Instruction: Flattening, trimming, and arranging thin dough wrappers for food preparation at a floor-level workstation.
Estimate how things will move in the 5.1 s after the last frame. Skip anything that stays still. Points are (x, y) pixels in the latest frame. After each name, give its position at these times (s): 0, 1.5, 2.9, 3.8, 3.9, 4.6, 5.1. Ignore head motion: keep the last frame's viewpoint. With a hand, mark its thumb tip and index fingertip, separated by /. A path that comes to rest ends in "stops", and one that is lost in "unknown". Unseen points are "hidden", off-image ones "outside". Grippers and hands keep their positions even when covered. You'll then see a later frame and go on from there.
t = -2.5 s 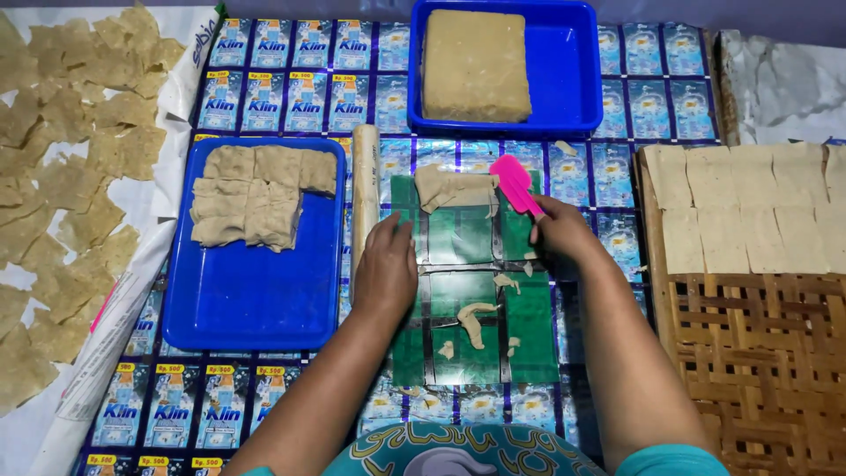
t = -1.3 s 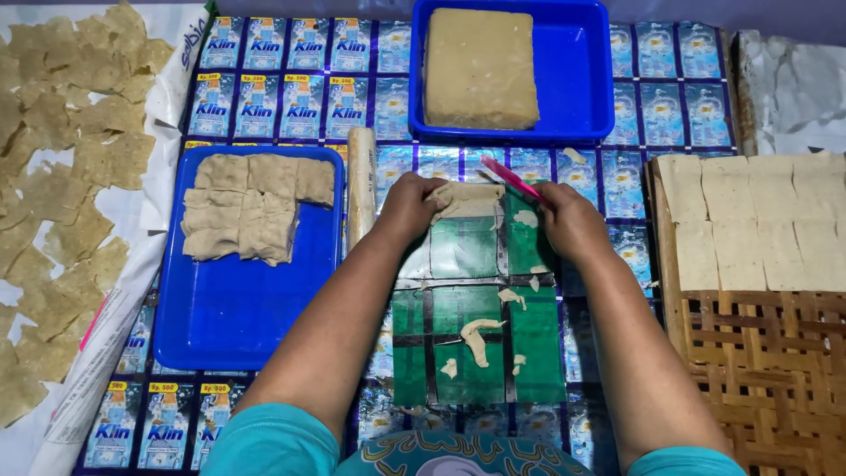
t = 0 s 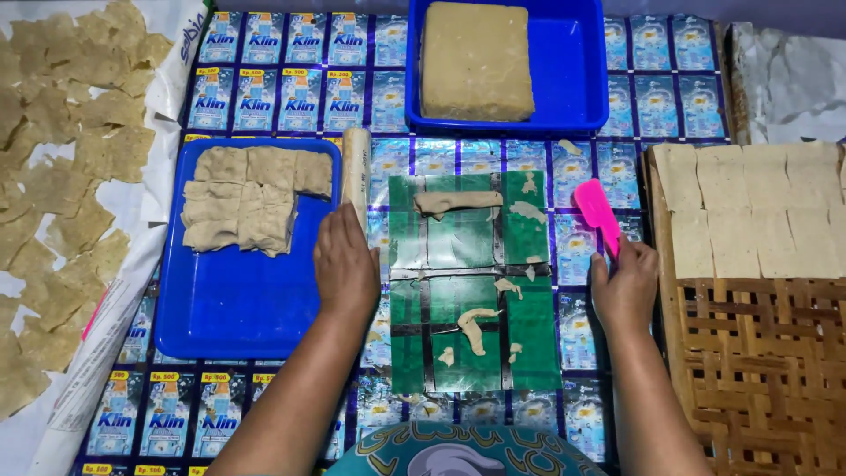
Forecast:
beige pipe rolling pin: (356, 196) (460, 202) (456, 209) (457, 211) (458, 205) (457, 219) (454, 242)
left hand: (374, 252)/(348, 206) (417, 180)/(407, 187) (398, 169)/(394, 184) (396, 162)/(392, 180) (395, 152)/(392, 168) (400, 203)/(394, 182) (404, 252)/(395, 229)
right hand: (596, 260)/(618, 238) (500, 161)/(516, 175) (505, 164)/(516, 188) (510, 158)/(520, 182) (508, 145)/(521, 169) (503, 189)/(499, 169) (502, 234)/(510, 204)

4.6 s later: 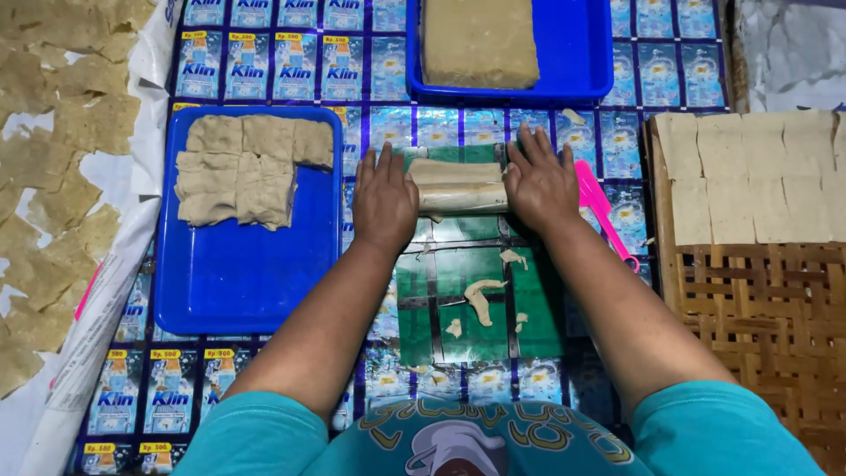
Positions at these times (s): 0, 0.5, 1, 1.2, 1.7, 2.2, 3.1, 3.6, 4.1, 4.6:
beige pipe rolling pin: (461, 197) (459, 227) (461, 216) (459, 203) (461, 181) (457, 194) (380, 168) (387, 170) (397, 172) (400, 173)
curved dough scrap strip: (477, 297) (477, 297) (477, 297) (477, 297) (477, 297) (477, 297) (473, 318) (462, 231) hidden hidden
left hand: (407, 178)/(401, 156) (412, 230)/(402, 206) (413, 197)/(401, 178) (408, 171)/(400, 150) (405, 122)/(388, 95) (412, 168)/(401, 143) (387, 252)/(371, 240) (389, 255)/(372, 241) (392, 257)/(375, 242) (395, 259)/(376, 242)
right hand: (512, 166)/(508, 145) (511, 211)/(520, 182) (507, 185)/(510, 154) (504, 158)/(510, 125) (506, 106)/(522, 77) (494, 153)/(503, 124) (482, 313)/(489, 306) (467, 238)/(466, 230) (478, 231)/(475, 224) (448, 244)/(454, 243)

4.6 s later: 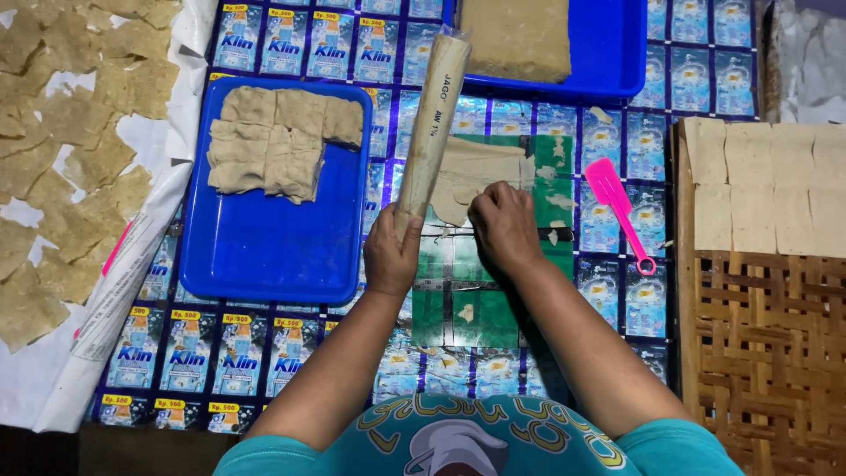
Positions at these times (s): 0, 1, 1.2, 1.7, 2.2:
beige pipe rolling pin: (431, 136) (477, 199) (481, 216) (475, 196) (473, 172)
left hand: (419, 221)/(401, 205) (443, 185)/(433, 162) (443, 218)/(433, 189) (439, 166)/(427, 142) (430, 109)/(407, 80)
right hand: (471, 211)/(477, 211) (515, 188)/(533, 155) (511, 225)/(537, 186) (507, 171)/(526, 138) (505, 106)/(535, 65)

